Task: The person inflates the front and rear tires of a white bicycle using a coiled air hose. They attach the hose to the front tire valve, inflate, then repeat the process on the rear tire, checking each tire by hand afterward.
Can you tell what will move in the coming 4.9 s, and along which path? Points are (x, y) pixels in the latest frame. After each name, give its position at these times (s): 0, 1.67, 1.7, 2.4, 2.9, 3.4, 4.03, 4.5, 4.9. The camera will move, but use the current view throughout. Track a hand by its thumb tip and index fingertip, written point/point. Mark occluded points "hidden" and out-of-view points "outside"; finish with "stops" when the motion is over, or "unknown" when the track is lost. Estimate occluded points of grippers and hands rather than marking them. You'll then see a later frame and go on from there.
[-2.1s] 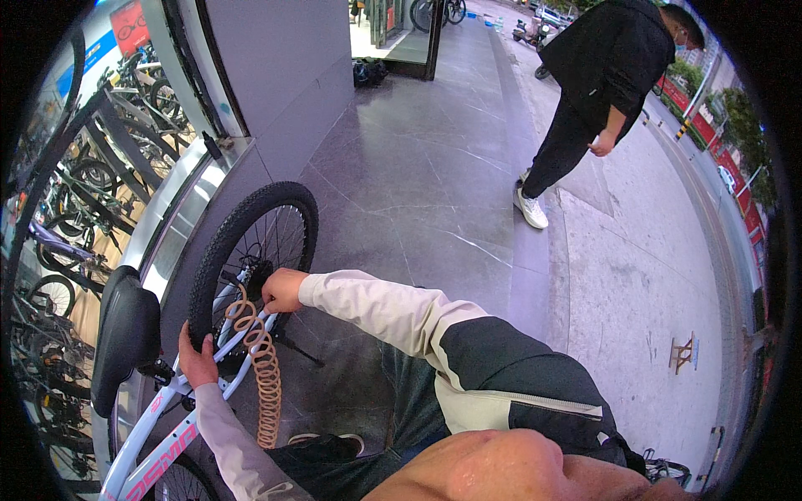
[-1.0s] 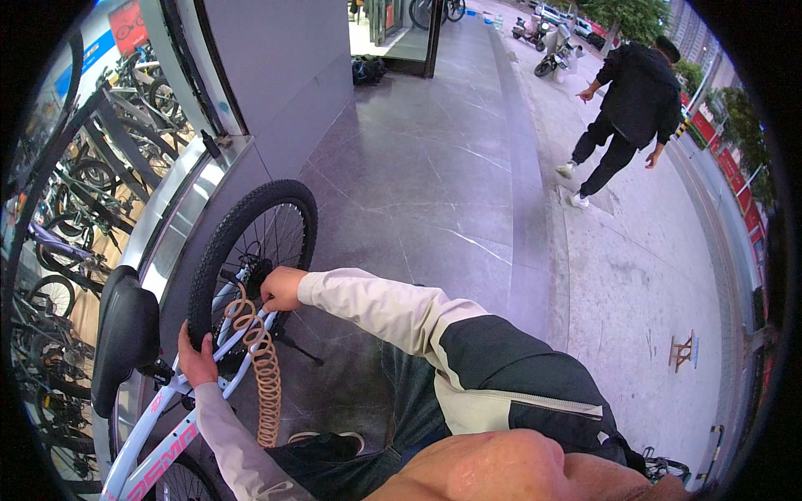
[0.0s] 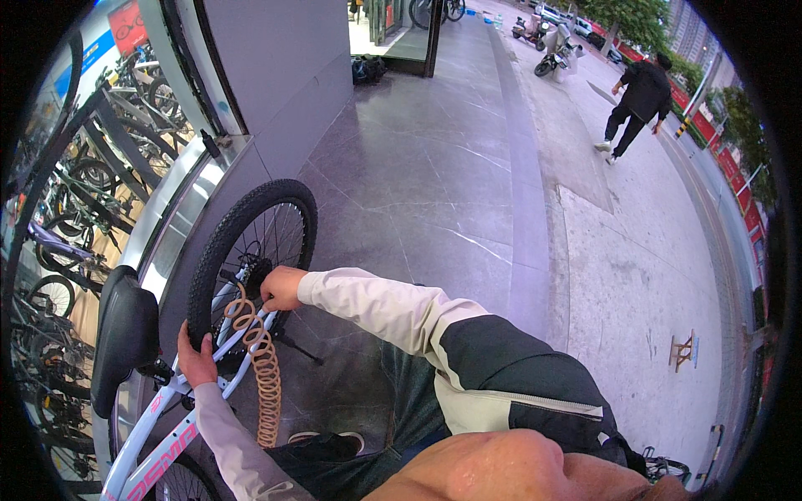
left hand: (206, 339)/(185, 322) (205, 338)/(184, 321) (205, 338)/(184, 321) (206, 335)/(185, 319) (213, 328)/(188, 315) (213, 326)/(190, 317) (202, 320)/(179, 312) (202, 323)/(180, 314) (193, 325)/(169, 314)

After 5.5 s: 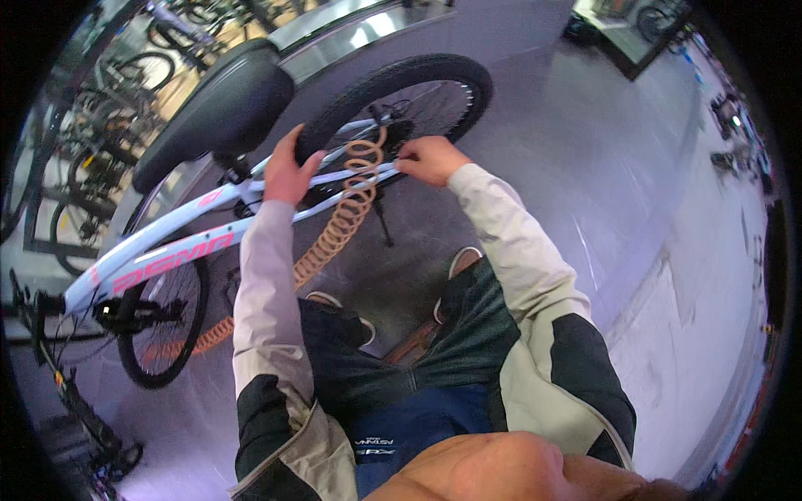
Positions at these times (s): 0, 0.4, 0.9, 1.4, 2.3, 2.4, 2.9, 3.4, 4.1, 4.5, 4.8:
left hand: (319, 153)/(299, 129) (321, 154)/(302, 132) (356, 83)/(342, 79) (372, 75)/(370, 94) (378, 75)/(375, 87) (377, 74)/(375, 88) (337, 105)/(323, 98) (344, 127)/(319, 104) (333, 119)/(312, 98) (332, 123)/(314, 106) (331, 123)/(313, 109)
right hand: (397, 167)/(403, 160) (397, 160)/(406, 158) (412, 76)/(412, 94) (394, 75)/(397, 81) (392, 73)/(396, 78) (391, 74)/(394, 79) (432, 82)/(427, 92) (452, 87)/(445, 89) (456, 84)/(447, 89) stops

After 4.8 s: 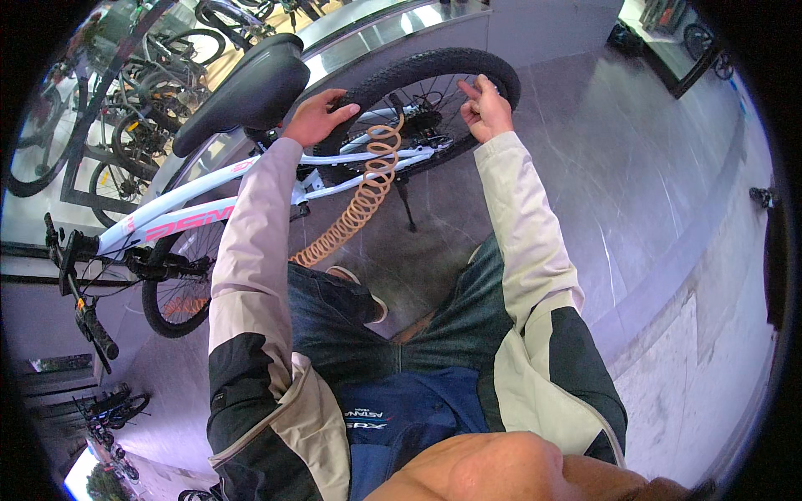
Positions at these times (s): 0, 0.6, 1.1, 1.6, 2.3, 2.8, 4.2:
left hand: (356, 108)/(342, 94) (392, 57)/(387, 66) (400, 60)/(406, 77) (397, 59)/(405, 75) (401, 60)/(407, 71) (403, 61)/(410, 74) (407, 58)/(412, 77)
right hand: (480, 76)/(471, 81) (431, 64)/(431, 78) (412, 61)/(407, 72) (413, 61)/(409, 70) (414, 64)/(406, 80) (415, 63)/(409, 77) (514, 84)/(526, 72)

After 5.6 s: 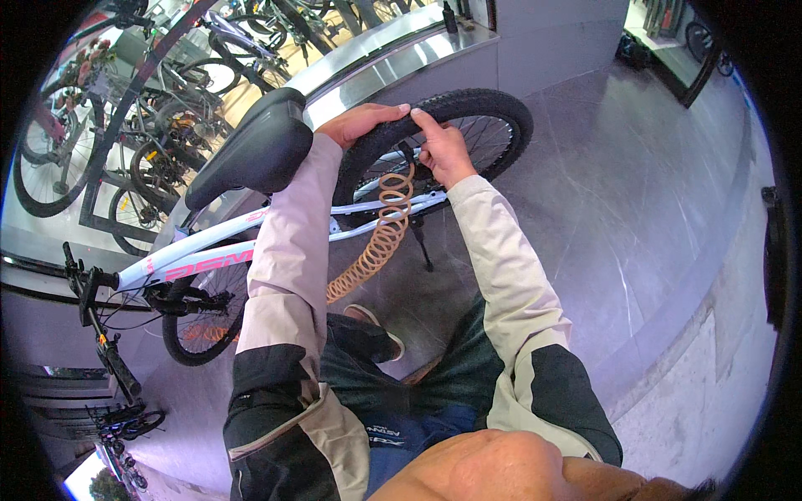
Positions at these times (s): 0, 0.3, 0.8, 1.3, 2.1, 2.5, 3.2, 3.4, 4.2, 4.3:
left hand: (407, 108)/(407, 125) (409, 109)/(411, 124) (409, 109)/(409, 123) (436, 125)/(405, 110) (410, 132)/(384, 116) stops
right hand: (416, 111)/(420, 126) (417, 112)/(420, 132) (419, 110)/(417, 126) (465, 109)/(458, 132) (432, 140)/(434, 148) (415, 155)/(407, 160) (410, 164)/(405, 171) stops

